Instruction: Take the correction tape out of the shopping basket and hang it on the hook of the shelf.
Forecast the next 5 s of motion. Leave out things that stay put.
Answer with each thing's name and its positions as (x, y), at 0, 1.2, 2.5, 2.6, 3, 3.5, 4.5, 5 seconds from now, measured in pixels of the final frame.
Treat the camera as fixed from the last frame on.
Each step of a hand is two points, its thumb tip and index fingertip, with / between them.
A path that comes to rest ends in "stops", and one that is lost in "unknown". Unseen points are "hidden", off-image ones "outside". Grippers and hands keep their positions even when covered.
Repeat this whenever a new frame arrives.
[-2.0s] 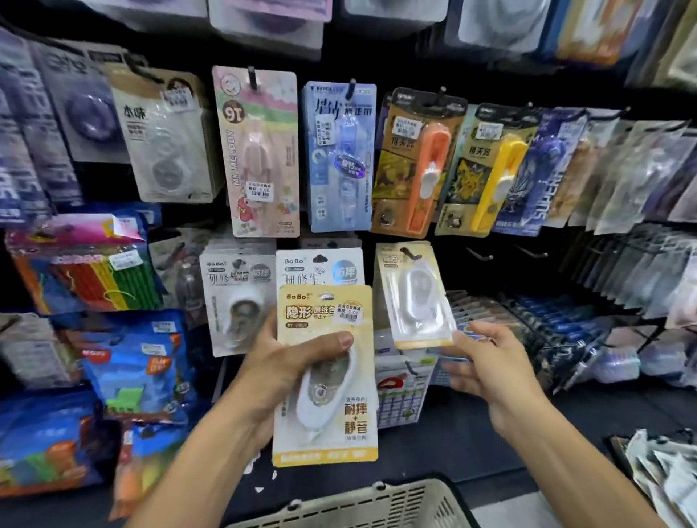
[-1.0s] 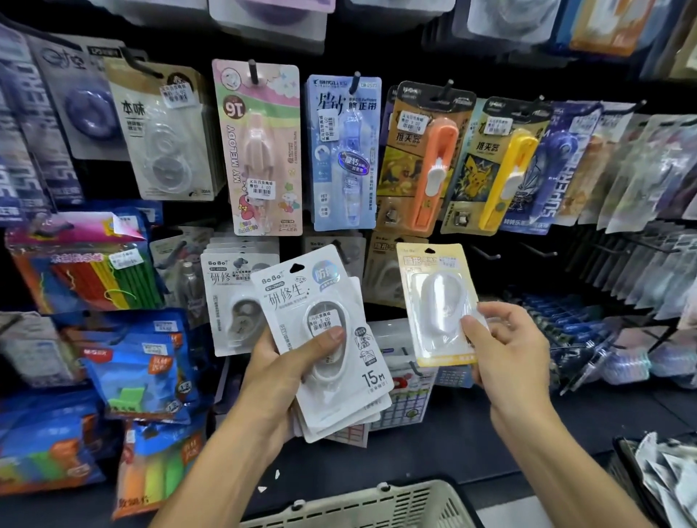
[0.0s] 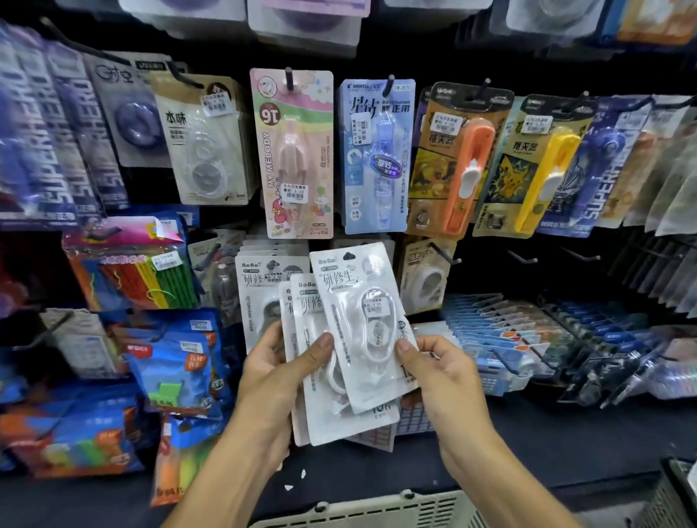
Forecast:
white correction tape pack: (365, 324) (341, 276) (341, 276) (341, 276) hidden hidden hidden hidden
white correction tape pack: (329, 381) (314, 344) (381, 344) (390, 341) (381, 316) (365, 333) stops
white correction tape pack: (290, 337) (262, 317) (278, 291) (281, 291) (281, 291) (281, 291) hidden hidden
left hand: (329, 350)/(318, 316) (296, 328)/(293, 313) (321, 339)/(302, 296) (322, 347)/(302, 297) (319, 354)/(302, 300) (319, 467)/(326, 431) outside outside
right hand: (396, 340)/(393, 351) (344, 371)/(358, 346) (409, 353)/(402, 336) (421, 354)/(415, 345) (399, 335)/(393, 316) outside outside outside

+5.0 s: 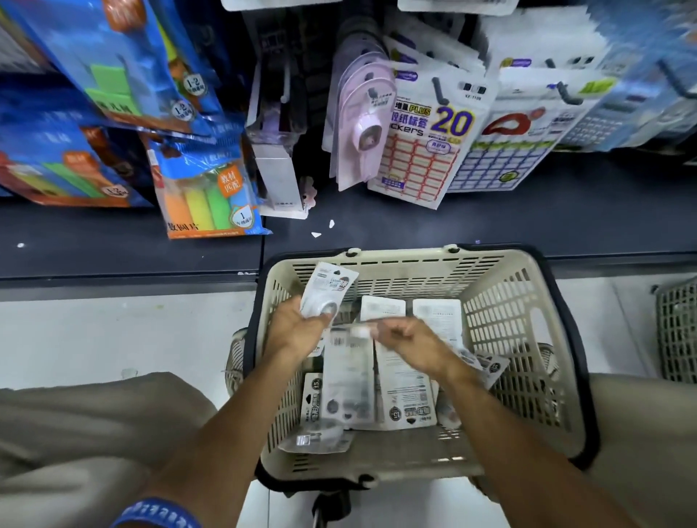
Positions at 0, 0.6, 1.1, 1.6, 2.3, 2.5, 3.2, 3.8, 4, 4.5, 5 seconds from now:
yellow correction tape pack: (348, 372) (330, 334) (338, 342) (330, 328) (332, 304) (336, 296) (343, 283) (340, 299) (340, 302) (378, 250) outside
yellow correction tape pack: hidden hidden (379, 350) (382, 334) (324, 363) (332, 358) (327, 358) (320, 364) (308, 369) (353, 321) (442, 99)
yellow correction tape pack: hidden hidden hidden (412, 398) (398, 374) (394, 325) (379, 352) (356, 382) (346, 372) (393, 293) (631, 91)
yellow correction tape pack: hidden hidden hidden hidden hidden hidden (420, 377) (380, 396) (342, 416) (400, 357) (579, 144)
left hand: (338, 312)/(328, 303) (346, 333)/(327, 309) (363, 349)/(346, 322) (352, 323)/(345, 327) (351, 346)/(335, 335) (352, 333)/(331, 329) (372, 332)/(340, 319) (356, 360)/(336, 336) (348, 361)/(331, 336) (387, 317)/(388, 297) (568, 34)/(540, 5)
right hand: (378, 334)/(368, 328) (435, 377)/(419, 339) (374, 327)/(366, 338) (392, 325)/(380, 337) (402, 372)/(398, 354) (407, 340)/(408, 333) (433, 360)/(432, 332) (385, 382)/(396, 402) (358, 409)/(368, 392) (429, 318)/(413, 296) (633, 18)/(598, 56)

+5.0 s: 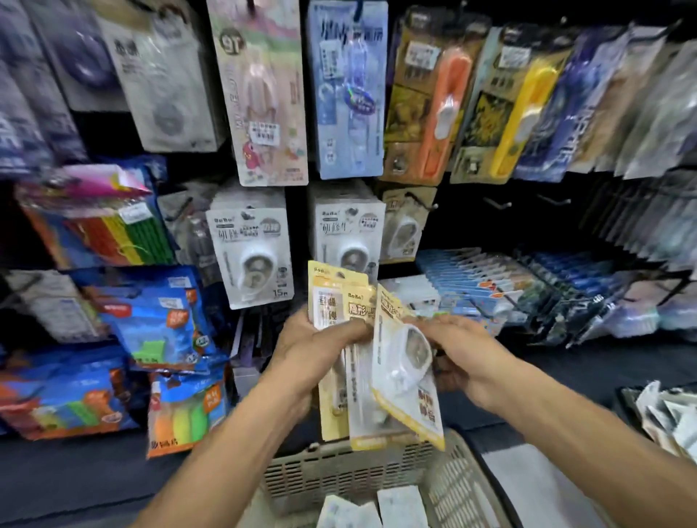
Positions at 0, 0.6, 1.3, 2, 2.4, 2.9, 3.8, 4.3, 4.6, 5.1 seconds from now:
white correction tape pack: hidden hidden hidden hidden hidden hidden hidden (358, 347) (330, 391) (357, 362)
yellow correction tape pack: (335, 274) (314, 237) (301, 223) (304, 226) (317, 218) (311, 216) (307, 218) (314, 281) (357, 318) (306, 258)
yellow correction tape pack: (330, 359) (298, 336) (294, 323) (303, 320) (347, 313) (338, 311) (349, 297) (403, 258) (428, 353) (378, 273)
yellow correction tape pack: (363, 376) (365, 330) (358, 316) (357, 306) (420, 268) (412, 226) (382, 191) (382, 191) (382, 191) hidden
yellow correction tape pack: (406, 365) (448, 276) (450, 260) (388, 201) hidden hidden hidden hidden hidden hidden
left hand: (369, 335)/(362, 321) (343, 306)/(335, 287) (336, 290)/(330, 272) (351, 290)/(330, 270) (362, 274)/(342, 262) (349, 274)/(332, 260) (364, 279)/(345, 267) (337, 270)/(343, 264) (393, 317)/(393, 306) (356, 258)/(332, 244)
right hand: (403, 318)/(402, 326) (458, 278)/(466, 239) (464, 259)/(467, 242) (392, 257)/(386, 266) (455, 287)/(442, 294) (427, 235)/(442, 254) (387, 324)/(390, 324) (457, 239)/(438, 248) (398, 279)/(420, 281) (408, 289)/(407, 293)

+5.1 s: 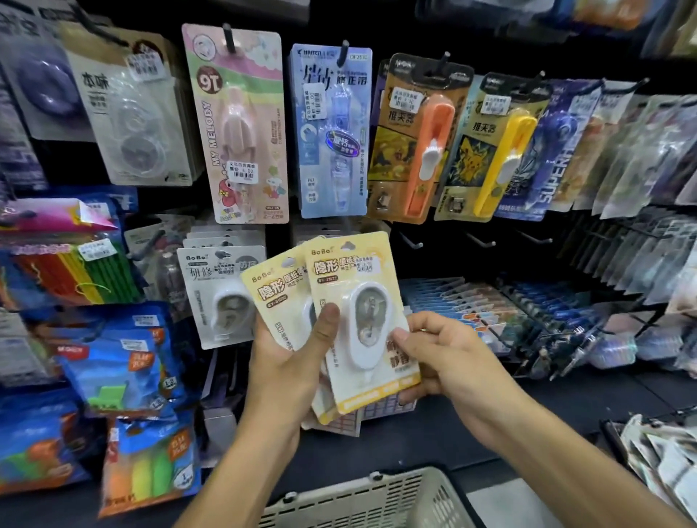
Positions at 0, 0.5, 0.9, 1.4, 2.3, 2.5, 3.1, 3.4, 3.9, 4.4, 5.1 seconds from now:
white correction tape pack: (220, 295) (220, 295) (220, 295) (220, 295) (220, 295) (220, 295) (220, 295) (220, 295) (191, 261) (219, 290) (230, 291)
white correction tape pack: (338, 422) (340, 397) (345, 398) (335, 409) (307, 328) (309, 324) (325, 328) (383, 317) (286, 324) (361, 321) (362, 304)
yellow correction tape pack: (283, 310) (296, 334) (297, 328) (291, 331) (434, 303) (428, 293) (369, 251) hidden hidden hidden hidden
yellow correction tape pack: (362, 320) (440, 295) (416, 292) (379, 246) hidden hidden hidden hidden hidden hidden hidden
left hand: (338, 307)/(314, 286) (307, 304)/(295, 287) (310, 297)/(294, 280) (306, 305)/(283, 287) (286, 301)/(288, 288) (287, 297)/(288, 285) (307, 299)/(308, 284) (319, 316)/(318, 295) (192, 294)/(207, 272) (229, 331)/(223, 285) (249, 342)/(237, 288)
right hand: (393, 336)/(392, 340) (469, 307)/(463, 317) (442, 297)/(438, 309) (393, 275)/(396, 282) (467, 323)/(455, 329) (450, 308)/(447, 318) (349, 332)/(342, 323) (402, 332)/(388, 319) (298, 325)/(286, 319) (368, 331)/(349, 322) (374, 314)/(358, 309)

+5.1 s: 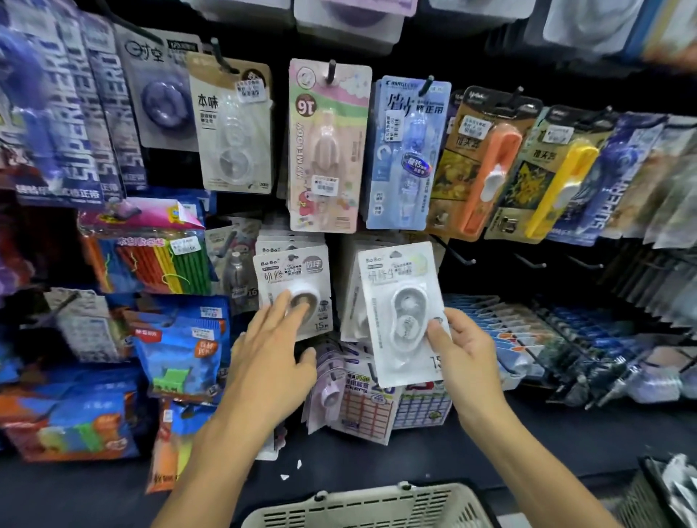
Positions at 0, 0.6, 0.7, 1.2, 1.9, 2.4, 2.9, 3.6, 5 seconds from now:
white correction tape pack: (295, 291) (298, 291) (301, 291) (280, 304) hidden hidden hidden hidden hidden
white correction tape pack: (405, 314) (386, 299) (384, 299) (376, 319) (376, 319) (376, 319) (376, 319) (376, 319) hidden
left hand: (311, 339)/(300, 288) (320, 340)/(307, 290) (321, 341)/(310, 291) (339, 497)/(347, 477) outside outside outside outside outside
right hand: (427, 323)/(413, 316) (398, 345)/(377, 307) (395, 346)/(371, 304) outside outside outside outside outside outside

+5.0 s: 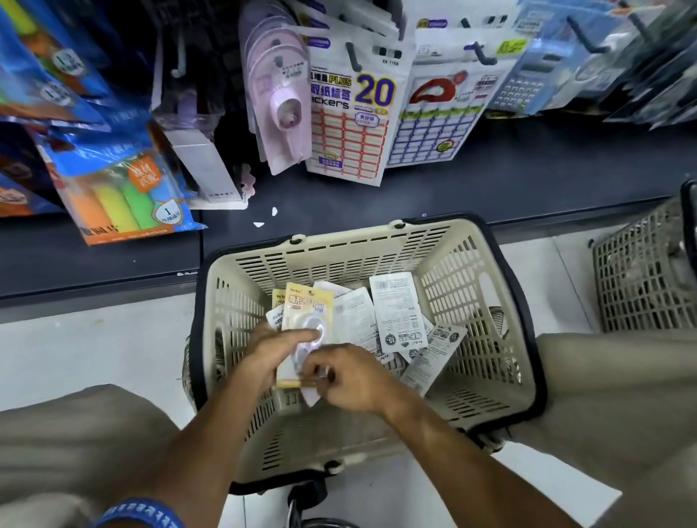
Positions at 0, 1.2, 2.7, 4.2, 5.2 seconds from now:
white correction tape pack: (277, 319) (346, 412) hidden hidden hidden
yellow correction tape pack: (304, 335) (312, 340) (289, 311) hidden outside
yellow correction tape pack: (311, 386) (341, 373) (298, 330) hidden hidden
yellow correction tape pack: hidden hidden (313, 345) outside hidden
white-backed correction tape pack: (397, 311) (397, 311) (363, 309) hidden hidden
left hand: (323, 329)/(304, 323) (328, 348)/(339, 346) (327, 335)/(305, 324) unknown
right hand: (343, 379)/(320, 367) (346, 338)/(373, 299) (379, 311)/(367, 295) outside unknown

